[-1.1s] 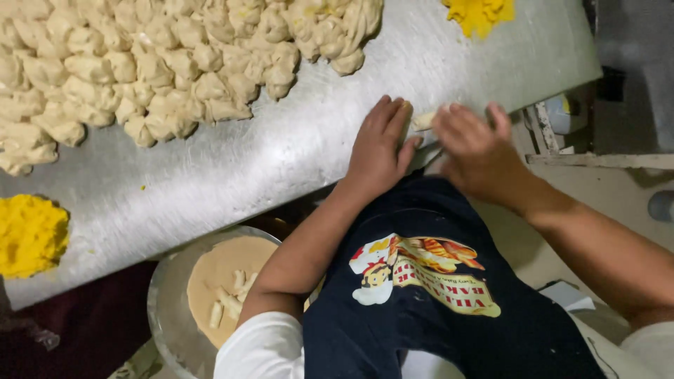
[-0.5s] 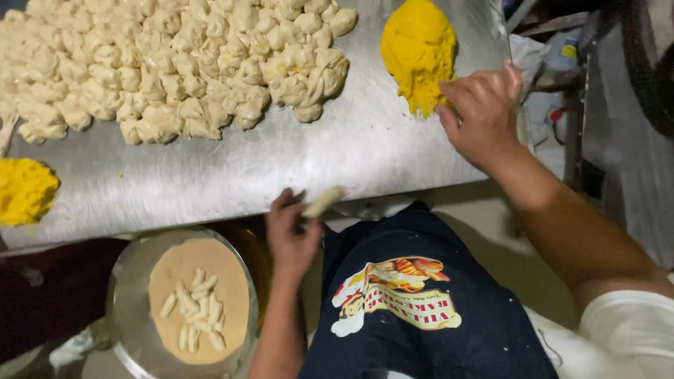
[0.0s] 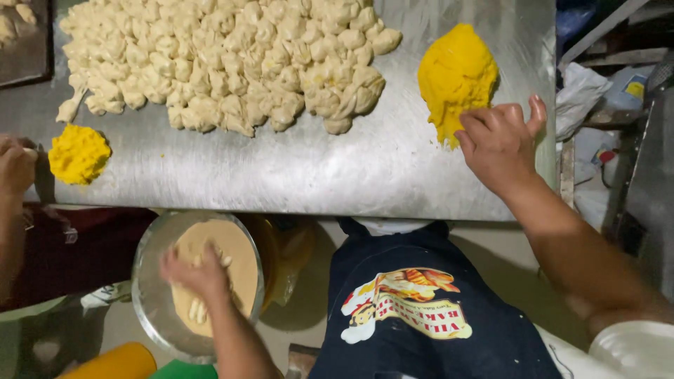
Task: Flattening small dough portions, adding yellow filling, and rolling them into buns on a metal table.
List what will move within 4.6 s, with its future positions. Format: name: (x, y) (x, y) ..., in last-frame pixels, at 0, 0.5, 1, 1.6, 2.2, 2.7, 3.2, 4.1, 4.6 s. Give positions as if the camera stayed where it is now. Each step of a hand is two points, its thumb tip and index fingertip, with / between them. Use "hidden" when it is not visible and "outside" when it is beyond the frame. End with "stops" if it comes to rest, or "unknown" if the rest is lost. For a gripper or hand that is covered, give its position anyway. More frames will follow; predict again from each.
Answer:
small pale dough portion: hidden hidden (374, 142) (389, 155) (388, 166) (385, 164) (387, 155) (375, 167) (369, 173)
small lump of yellow filling: hidden (471, 160) (475, 154) (418, 159) (393, 159) hidden hidden hidden hidden
left hand: (208, 243)/(173, 246) (361, 7)/outside (374, 128)/(380, 132) (409, 185)/(397, 155) (374, 172)/(378, 145) (378, 191)/(385, 179) (390, 184)/(383, 162) (389, 237)/(401, 188) (346, 208)/(341, 180)
right hand: (463, 130)/(462, 121) (451, 163)/(471, 165) (459, 179)/(473, 148) (405, 187)/(416, 153) (379, 203)/(387, 189) (397, 200)/(388, 173) (392, 164)/(402, 159) (359, 145)/(378, 138) (353, 209)/(371, 170)

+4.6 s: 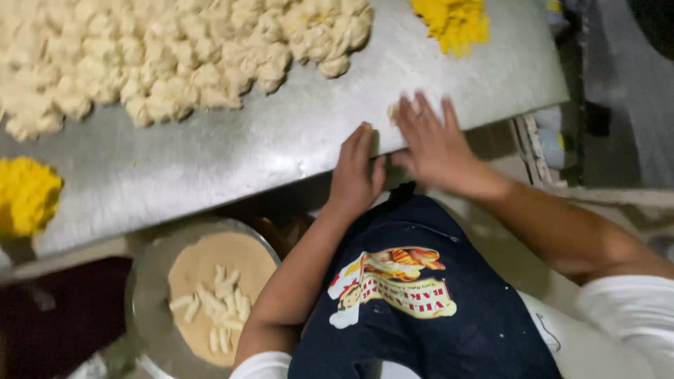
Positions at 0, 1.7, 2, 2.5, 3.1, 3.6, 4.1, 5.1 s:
small pale dough portion: hidden (273, 73) (284, 55) (409, 79) (401, 92) (405, 89) (406, 91) hidden
small lump of yellow filling: hidden hidden hidden hidden (442, 42) (400, 88) hidden hidden
left hand: (381, 159)/(371, 127) (279, 93)/(272, 71) (278, 72)/(278, 68) (449, 125)/(411, 86) (425, 141)/(414, 115) (399, 99)/(392, 81) (390, 125)/(380, 96) (417, 165)/(413, 120)
right hand: (389, 157)/(396, 110) outside outside (467, 33)/(474, 21) (426, 99)/(450, 43) (410, 104)/(408, 75) (415, 118)/(424, 85) (368, 100)/(383, 87)

